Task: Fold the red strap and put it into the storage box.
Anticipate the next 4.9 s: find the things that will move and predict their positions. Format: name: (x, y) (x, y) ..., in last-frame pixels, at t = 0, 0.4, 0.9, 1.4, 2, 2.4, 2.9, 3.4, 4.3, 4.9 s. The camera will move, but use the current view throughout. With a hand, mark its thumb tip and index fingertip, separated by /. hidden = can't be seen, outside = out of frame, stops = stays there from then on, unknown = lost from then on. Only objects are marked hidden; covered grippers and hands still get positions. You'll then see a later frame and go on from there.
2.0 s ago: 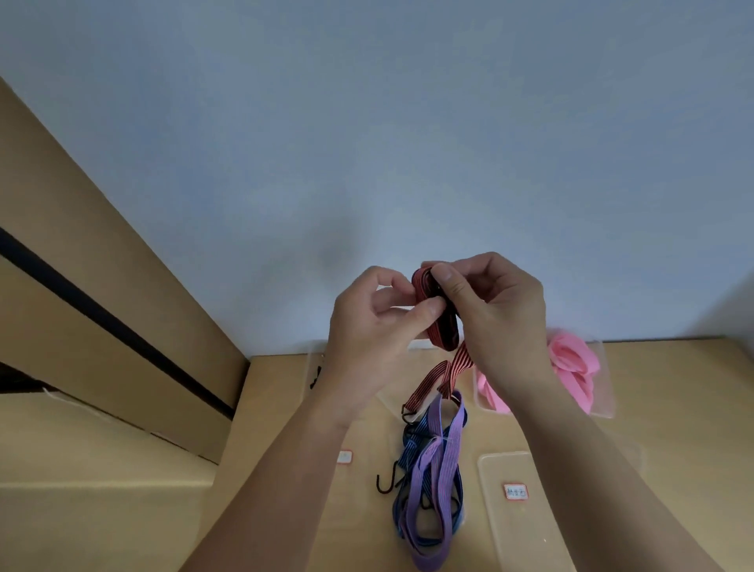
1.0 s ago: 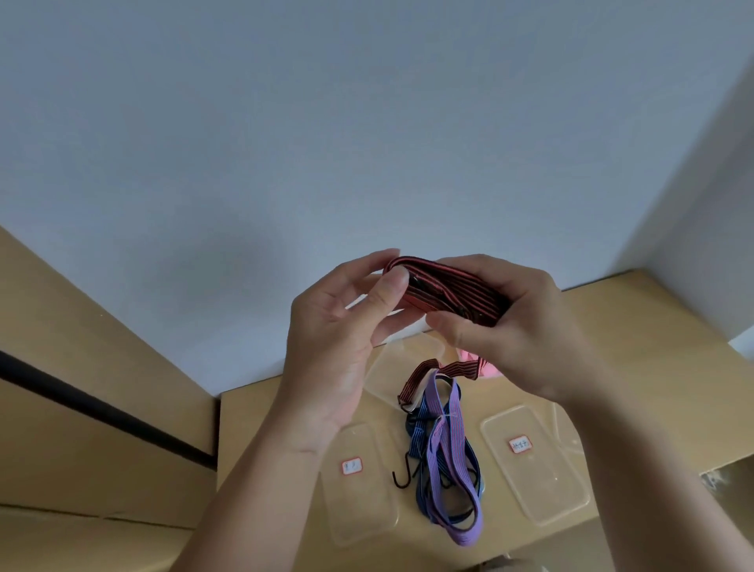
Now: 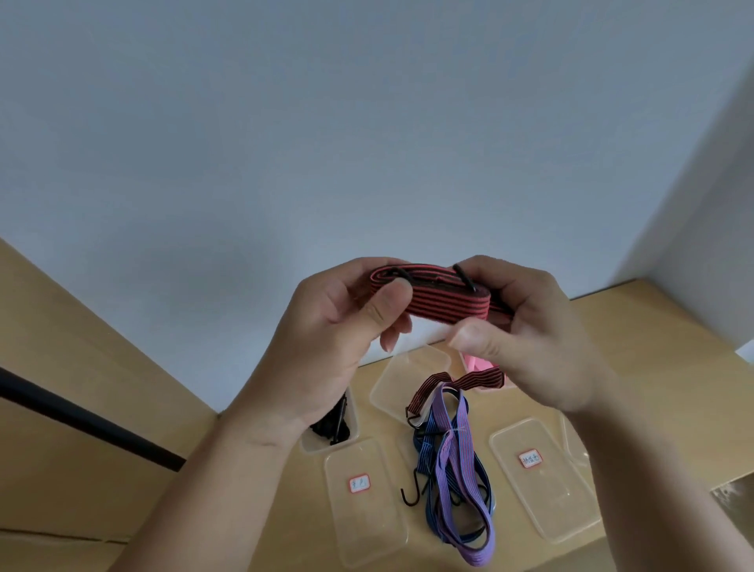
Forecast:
red and black striped strap with hooks: (436, 295) (425, 285) (406, 299) (426, 319) (420, 319) (409, 313) (423, 321) (407, 293) (426, 284) (430, 307)
left hand: (403, 288)/(422, 282) (396, 274)/(412, 285) (402, 292)/(397, 281) (404, 318)/(416, 301) (391, 324)/(397, 294) (394, 329)/(404, 298) (410, 336)/(395, 297) (390, 304)/(394, 284) (406, 288)/(412, 276) (412, 317)/(417, 285)
right hand: (459, 321)/(436, 300) (427, 296)/(439, 310) (420, 316)/(429, 325) (418, 297)/(423, 302) (400, 293)/(415, 300) (390, 283)/(409, 289) (388, 285)/(403, 302) (404, 297)/(383, 264) (440, 306)/(430, 240) (425, 333)/(414, 305)

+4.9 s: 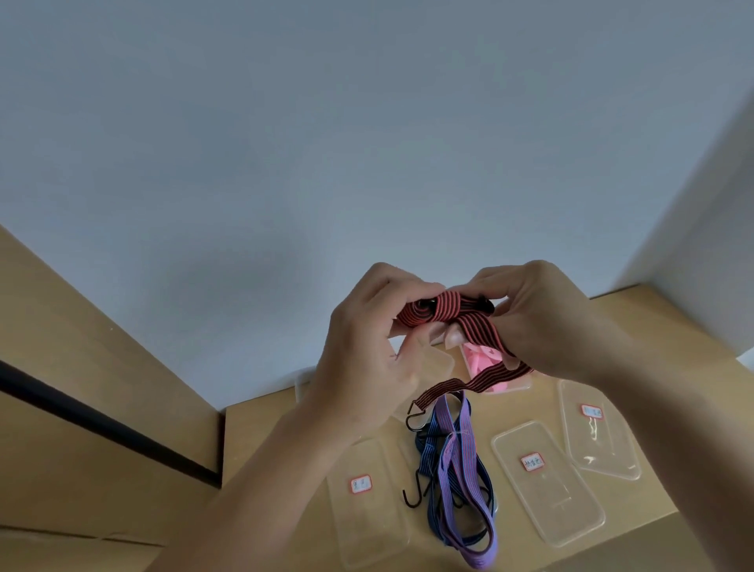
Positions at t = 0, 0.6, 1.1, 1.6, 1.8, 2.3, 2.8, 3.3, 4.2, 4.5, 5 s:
red and black striped strap with hooks: (447, 309) (425, 325) (400, 324) (419, 340) (428, 342) (402, 296) (402, 299) (421, 320) (444, 347) (449, 351) (405, 316)
left hand: (427, 318)/(432, 286) (431, 338)/(422, 308) (412, 337)/(398, 317) (422, 354)/(413, 324) (428, 359)/(420, 327) (402, 316)/(392, 297) (400, 307)/(398, 300) (437, 333)/(414, 310) (435, 367)/(433, 317) (438, 362)/(443, 322) (414, 327)/(404, 294)
right hand: (444, 335)/(430, 307) (438, 344)/(418, 335) (429, 321)/(431, 320) (414, 301)/(435, 308) (414, 289)/(436, 304) (428, 308)/(401, 286) (415, 326)/(411, 256) (422, 340)/(436, 306) (409, 309)/(416, 312) (419, 320)/(422, 315) (433, 366)/(436, 322)

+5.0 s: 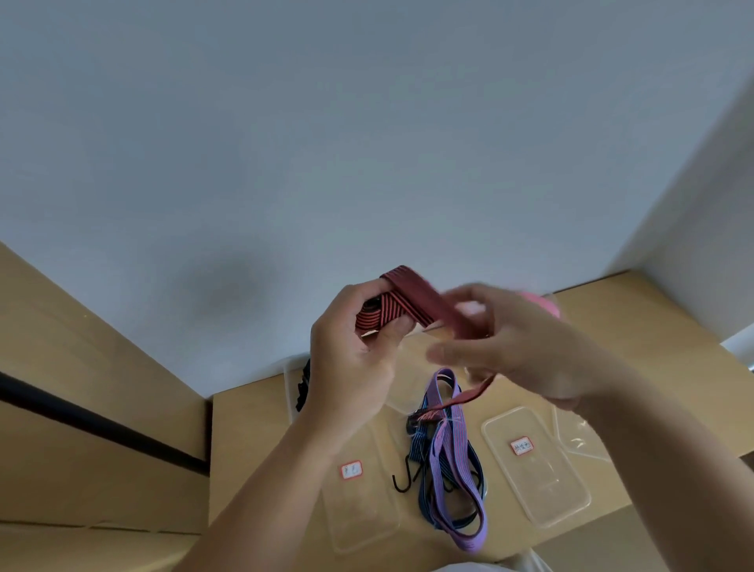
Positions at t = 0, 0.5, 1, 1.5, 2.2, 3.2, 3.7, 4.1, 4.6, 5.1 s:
red and black striped strap with hooks: (398, 303) (437, 327) (431, 294) (425, 279) (416, 245) (396, 289) (405, 288) (404, 297) (421, 314) (413, 273)
left hand: (407, 315)/(397, 280) (435, 336)/(444, 299) (432, 311)/(432, 264) (440, 304)/(430, 289) (389, 260)/(414, 299) (405, 294)/(410, 272) (392, 258)/(396, 313) (406, 267)/(407, 306) (435, 317)/(428, 272) (431, 263)/(417, 304)
right hand: (427, 356)/(430, 310) (415, 333)/(411, 327) (440, 346)/(423, 291) (445, 272)/(433, 288) (435, 242)/(429, 245) (399, 277)/(427, 327) (377, 292)/(433, 326) (384, 300)/(437, 316) (435, 275)/(422, 353) (419, 240)/(427, 295)

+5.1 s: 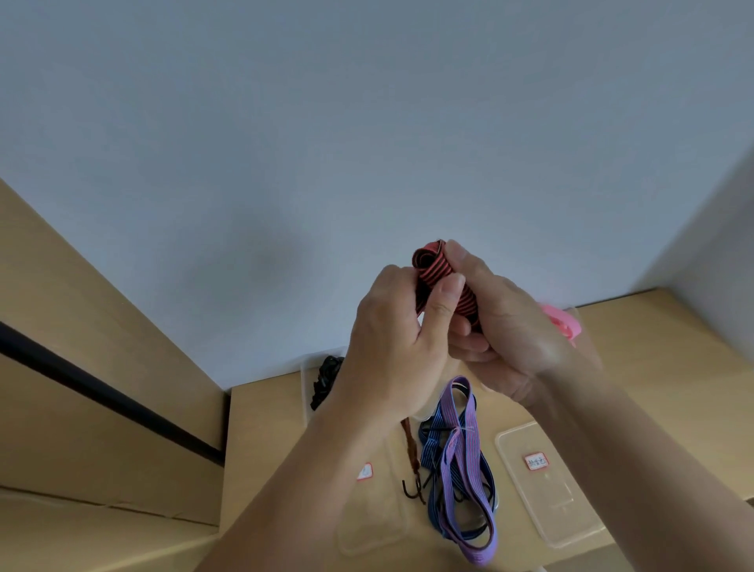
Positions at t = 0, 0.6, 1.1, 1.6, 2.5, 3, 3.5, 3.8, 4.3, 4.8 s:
red and black striped strap with hooks: (438, 277) (447, 269) (418, 281) (424, 291) (425, 264) (436, 255) (432, 284) (411, 282) (423, 277) (424, 309)
left hand: (458, 268)/(441, 307) (430, 277)/(455, 318) (416, 252)/(434, 301) (417, 251)/(428, 303) (405, 257)/(436, 268) (417, 253)/(451, 262) (444, 283)/(443, 296) (421, 262)/(432, 287) (398, 300)/(406, 273) (430, 334)/(436, 304)
right hand: (446, 245)/(451, 300) (424, 263)/(480, 290) (430, 272)/(418, 308) (426, 256)/(407, 270) (417, 273)/(432, 242) (432, 266)/(433, 247) (408, 302)/(420, 287) (416, 296)/(420, 316) (413, 275)/(427, 328) (422, 289)/(436, 351)

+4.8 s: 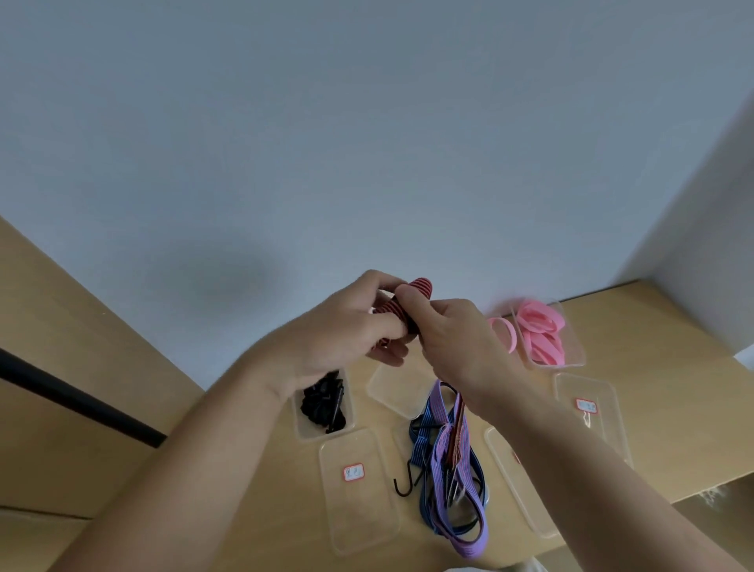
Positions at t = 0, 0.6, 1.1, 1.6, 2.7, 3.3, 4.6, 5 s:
red and black striped strap with hooks: (402, 307) (401, 293) (404, 316) (423, 312) (385, 308) (359, 279) (384, 316) (385, 345)
left hand: (408, 331)/(414, 302) (406, 313)/(394, 285) (427, 336)/(449, 290) (447, 340)/(458, 299) (414, 317)/(400, 297) (385, 276)/(364, 262) (387, 333)/(374, 301) (398, 355)/(394, 327)
right hand: (399, 287)/(414, 347) (401, 290)/(425, 330) (413, 299)/(418, 336) (427, 274)/(433, 337) (413, 334)/(421, 357) (401, 329)/(414, 353) (375, 312)/(415, 344) (382, 330)/(422, 351)

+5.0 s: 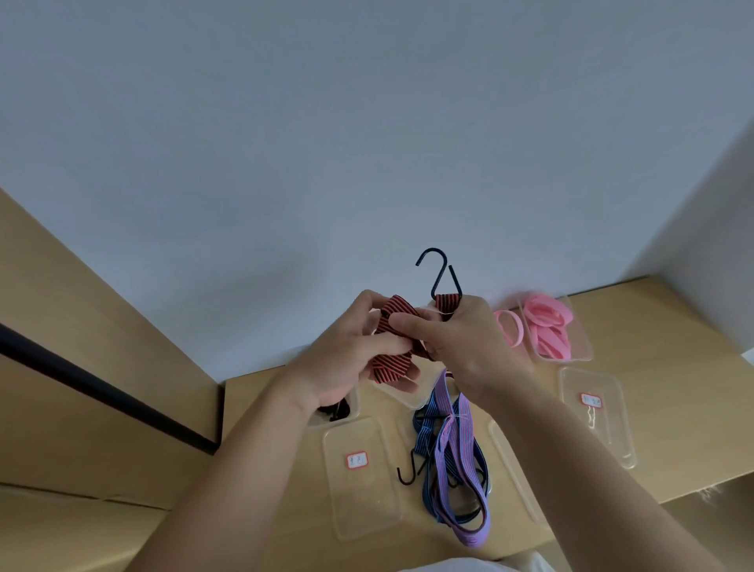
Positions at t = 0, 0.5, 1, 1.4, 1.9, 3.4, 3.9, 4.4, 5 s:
red and black striped strap with hooks: (396, 335) (385, 309) (408, 310) (412, 335) (401, 311) (414, 289) (445, 283) (456, 287) (457, 311)
left hand: (409, 345)/(404, 316) (393, 316)/(389, 281) (394, 347)/(389, 268) (433, 347)/(442, 314) (414, 326)/(401, 298) (415, 295)/(417, 287) (428, 302)/(418, 258) (439, 308)/(438, 263) (453, 292)/(469, 288)
right hand: (393, 320)/(433, 342) (435, 276)/(438, 311) (394, 327)/(444, 347) (409, 331)/(428, 342) (414, 318)/(447, 336) (476, 289)/(444, 308) (512, 266)/(472, 295) (491, 274)/(456, 294) (499, 279)/(461, 283)

